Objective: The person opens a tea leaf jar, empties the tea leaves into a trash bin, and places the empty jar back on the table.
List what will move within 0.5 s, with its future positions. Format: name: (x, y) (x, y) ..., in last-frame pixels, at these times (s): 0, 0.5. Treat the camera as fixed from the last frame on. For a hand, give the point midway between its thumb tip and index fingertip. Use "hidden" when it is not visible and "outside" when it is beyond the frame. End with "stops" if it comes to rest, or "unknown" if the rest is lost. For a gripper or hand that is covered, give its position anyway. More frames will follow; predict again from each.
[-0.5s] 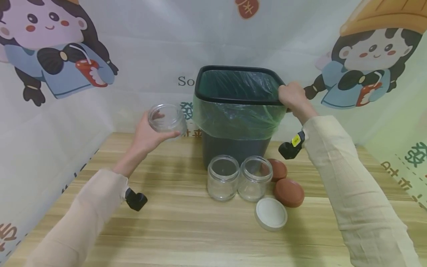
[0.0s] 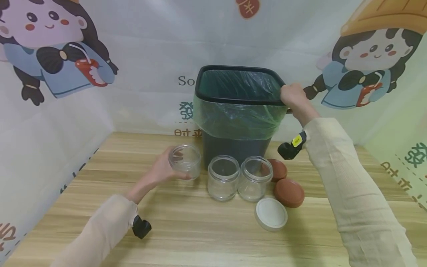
clear glass jar: (185, 162) (191, 181)
left hand: (184, 160) (187, 177)

